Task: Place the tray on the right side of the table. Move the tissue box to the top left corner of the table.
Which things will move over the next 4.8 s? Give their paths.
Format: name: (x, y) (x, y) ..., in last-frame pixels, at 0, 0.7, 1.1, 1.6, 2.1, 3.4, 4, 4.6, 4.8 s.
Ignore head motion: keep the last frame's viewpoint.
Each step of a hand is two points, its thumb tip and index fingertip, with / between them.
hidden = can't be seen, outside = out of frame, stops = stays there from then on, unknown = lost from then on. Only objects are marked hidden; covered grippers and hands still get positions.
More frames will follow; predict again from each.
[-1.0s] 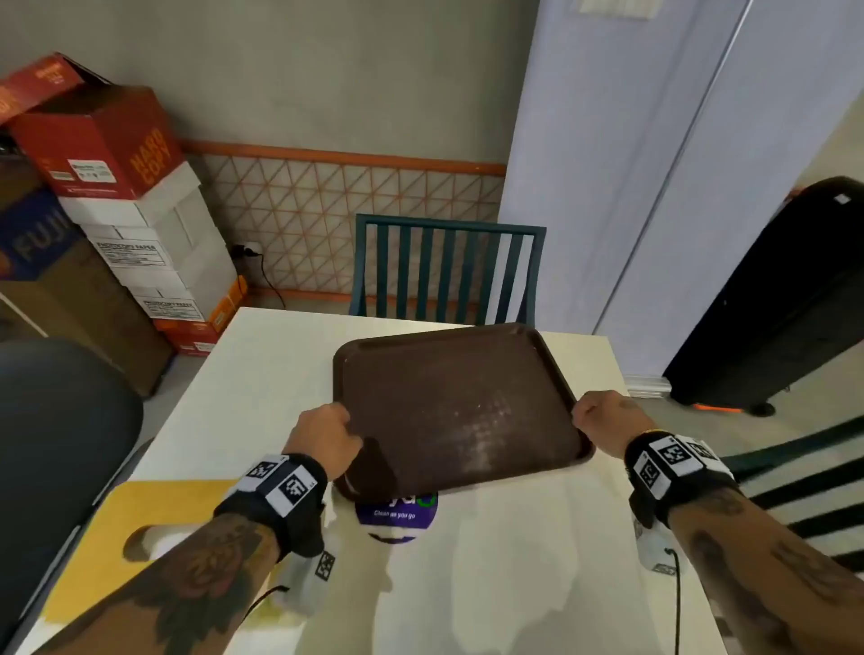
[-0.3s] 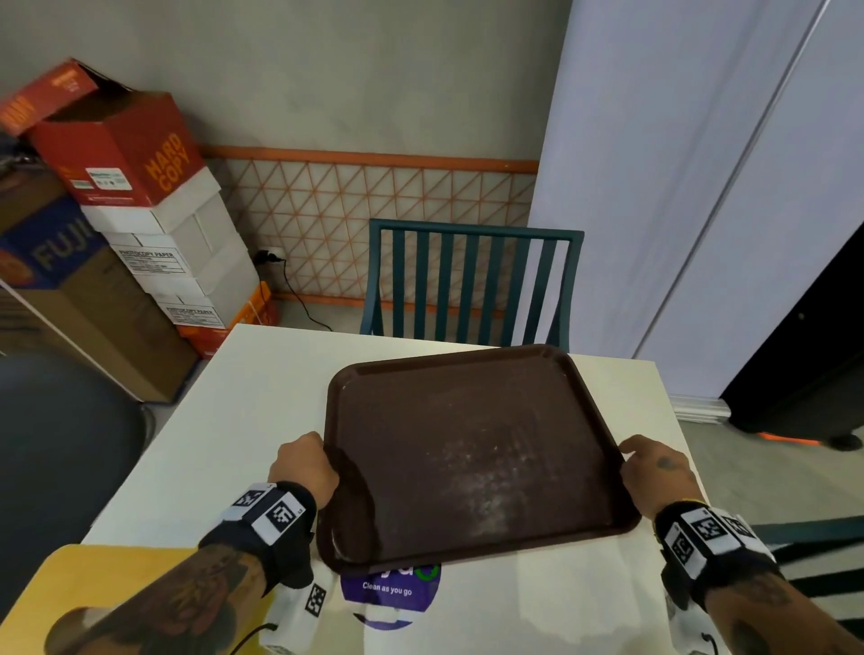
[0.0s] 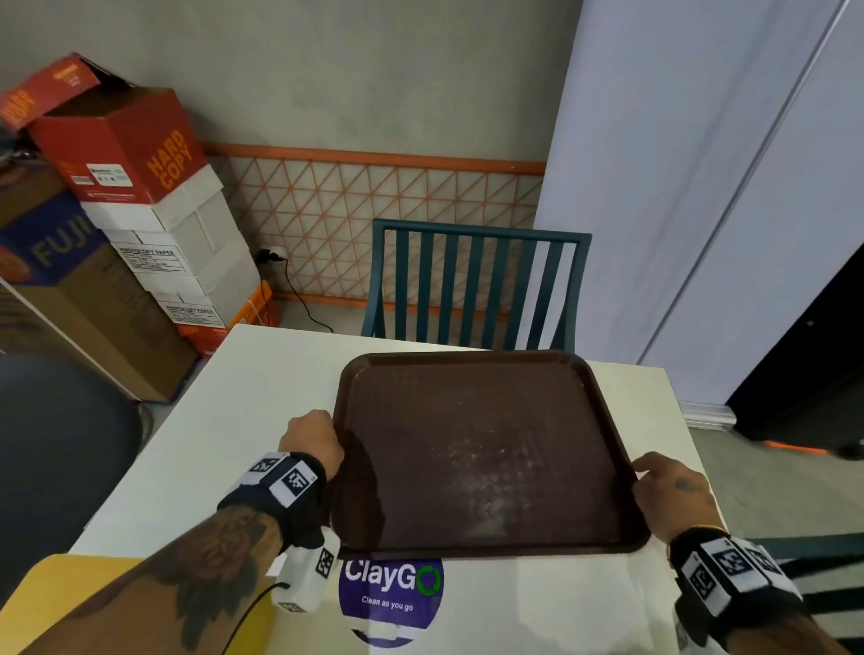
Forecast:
brown plastic tray: (479, 452) (477, 444) (475, 442) (476, 438) (471, 434) (485, 430) stops
yellow tissue box: (88, 608) (88, 608) (88, 608) (88, 608) (88, 608) outside (191, 429) (210, 392) (219, 390)
left hand: (328, 441)/(326, 429) (333, 416)/(336, 405) (330, 416)/(336, 399) (331, 417)/(336, 399) (347, 417)/(327, 392) outside/(79, 559) (111, 477)/(164, 366) (153, 434)/(161, 399) (132, 452)/(127, 451)
right hand: (655, 486)/(633, 472) (640, 497)/(629, 483) (635, 498)/(629, 485) (635, 495)/(633, 481) (632, 494)/(637, 478) outside/(158, 566) (210, 484)/(247, 367) (219, 443)/(229, 393) (233, 439)/(237, 417)

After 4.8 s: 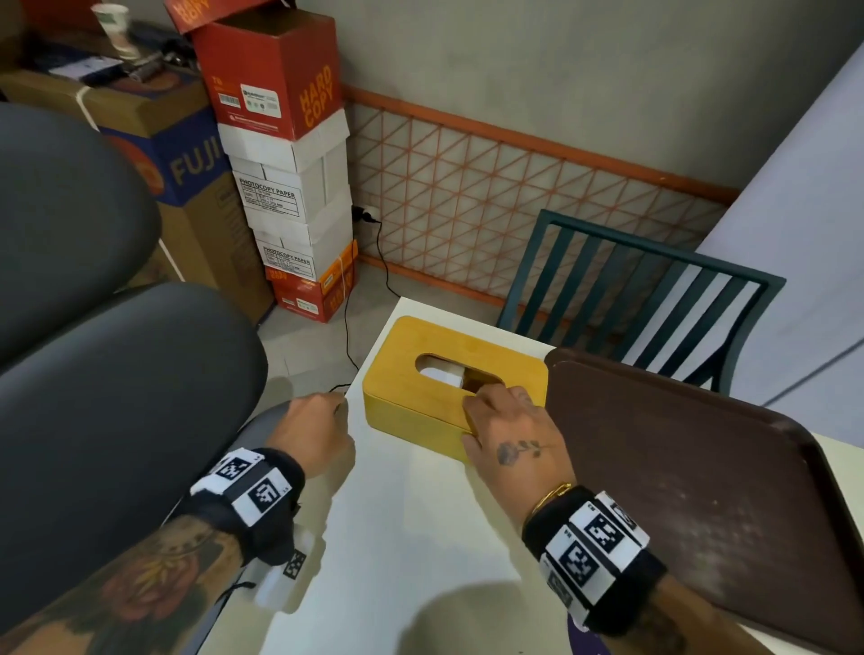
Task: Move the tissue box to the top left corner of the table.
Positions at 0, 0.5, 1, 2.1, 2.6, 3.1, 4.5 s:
yellow tissue box: (452, 385) (458, 337) (453, 318) stops
left hand: (340, 429)/(340, 427) (344, 434)/(334, 430) (348, 437)/(339, 429) (365, 363)/(351, 334) (412, 282)/(388, 292) (414, 289)/(387, 291) (414, 295)/(380, 293)
right hand: (471, 445)/(471, 420) (484, 367)/(475, 357) (476, 336)/(471, 336) (528, 382)/(522, 358) (502, 394)/(513, 349) (507, 393)/(512, 346) (510, 406)/(522, 360)

